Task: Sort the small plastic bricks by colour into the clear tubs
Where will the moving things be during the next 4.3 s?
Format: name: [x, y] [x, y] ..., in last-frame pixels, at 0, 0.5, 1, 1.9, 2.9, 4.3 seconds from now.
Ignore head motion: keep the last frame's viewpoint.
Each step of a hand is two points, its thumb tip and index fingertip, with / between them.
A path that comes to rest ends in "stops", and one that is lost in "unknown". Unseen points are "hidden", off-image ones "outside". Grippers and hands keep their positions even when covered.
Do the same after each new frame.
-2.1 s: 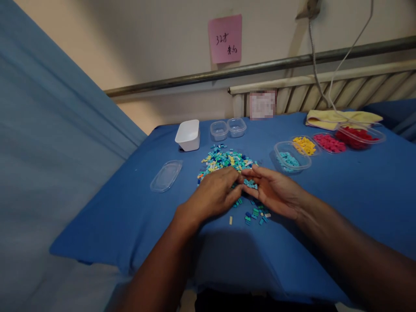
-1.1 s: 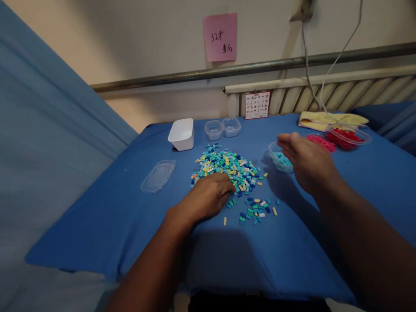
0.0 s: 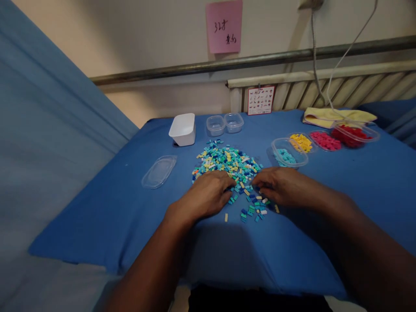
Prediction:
left hand: [232, 193]/[237, 190] [239, 194]/[242, 189] [238, 192]/[241, 190] [233, 190]/[236, 191] [232, 165]/[229, 163] [243, 169]/[244, 165]
right hand: [263, 189]/[254, 190] [265, 187]/[254, 189] [253, 189]/[249, 191] [283, 155]/[279, 151] [260, 182]/[260, 185] [251, 178]/[245, 166]

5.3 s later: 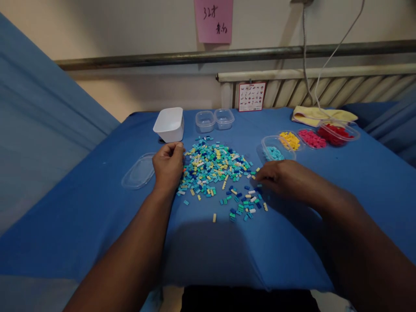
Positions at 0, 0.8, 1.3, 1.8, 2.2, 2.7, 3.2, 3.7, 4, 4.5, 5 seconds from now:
left hand: [183, 144]/[184, 147] [187, 147]/[190, 148] [189, 147]/[192, 149] stops
right hand: [265, 182]/[257, 186] [250, 177]/[245, 178] [251, 181]/[244, 180] [248, 183]/[244, 187] [249, 173]/[251, 172] [272, 151]/[270, 146] [245, 179]/[236, 177] [246, 183]/[241, 183] [239, 183]/[240, 188] [239, 188]/[234, 194] [242, 185]/[239, 185]

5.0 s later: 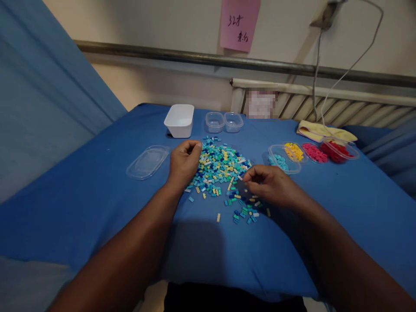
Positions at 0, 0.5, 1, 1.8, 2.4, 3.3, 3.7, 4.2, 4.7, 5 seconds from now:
left hand: [200, 145]/[202, 147] [202, 146]/[203, 148] [204, 148]/[206, 149] [206, 149]/[208, 149] [206, 150]/[208, 150] [231, 171]/[235, 168] [223, 176]/[230, 175] [223, 180]/[228, 181] [228, 184]/[233, 182] [228, 183]/[229, 181]
right hand: [248, 188]/[245, 186] [222, 208]/[218, 213] [278, 162]/[273, 159] [257, 178]/[247, 172] [254, 179]/[245, 175] [280, 157]/[274, 151] [247, 177]/[235, 169] [249, 178]/[239, 174] [252, 184]/[240, 181] [242, 181]/[234, 177]

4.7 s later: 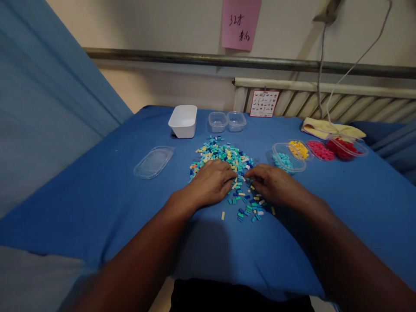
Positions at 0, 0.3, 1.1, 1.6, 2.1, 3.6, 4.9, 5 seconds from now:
left hand: [232, 182]/[237, 180] [232, 181]/[233, 180] [235, 178]/[236, 177] [236, 179]/[234, 180] [243, 167]/[242, 172] [235, 163]/[245, 158] [194, 136]/[199, 139] [195, 137]/[199, 140]
right hand: [256, 182]/[244, 179] [246, 179]/[237, 176] [253, 175]/[246, 171] [250, 180]/[247, 184] [247, 172]/[246, 168] [243, 179]/[237, 164] [244, 196]/[233, 196] [245, 197]/[234, 197]

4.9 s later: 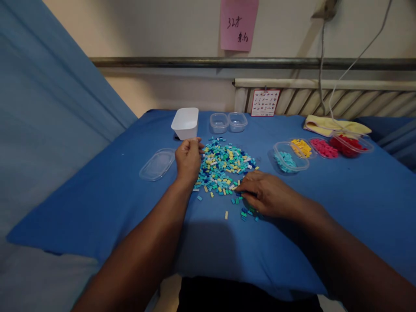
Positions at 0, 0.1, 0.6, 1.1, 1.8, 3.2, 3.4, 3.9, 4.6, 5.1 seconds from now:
left hand: [197, 137]/[201, 140] [197, 138]/[201, 141] [200, 139]/[205, 143] [203, 141]/[208, 144] [204, 141]/[209, 145] [217, 188]/[217, 190] [217, 189]/[218, 190] [217, 189]/[226, 185] [214, 193]/[220, 189] [219, 192]/[218, 191]
right hand: [247, 195]/[236, 195] [248, 196]/[237, 196] [233, 211]/[222, 194] [245, 186]/[236, 183] [238, 193]/[235, 198] [260, 176]/[246, 168] [239, 200]/[222, 195] [243, 198]/[232, 199] [235, 191]/[226, 188] [234, 190]/[225, 188]

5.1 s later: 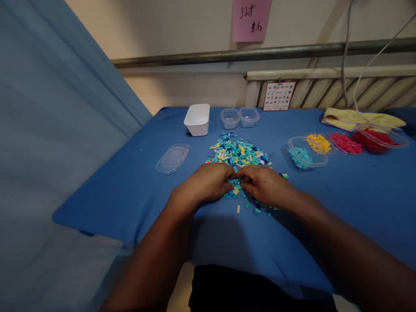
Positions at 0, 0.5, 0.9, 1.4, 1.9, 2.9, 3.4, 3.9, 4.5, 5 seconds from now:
left hand: [230, 185]/[229, 185] [234, 182]/[232, 184] [233, 181]/[233, 182] [248, 166]/[256, 163] [249, 167]/[252, 165] [259, 160]/[253, 158] [209, 133]/[212, 139] [209, 133]/[214, 142] stops
right hand: [245, 184]/[236, 181] [244, 185]/[238, 178] [244, 183]/[234, 171] [249, 169]/[247, 159] unknown

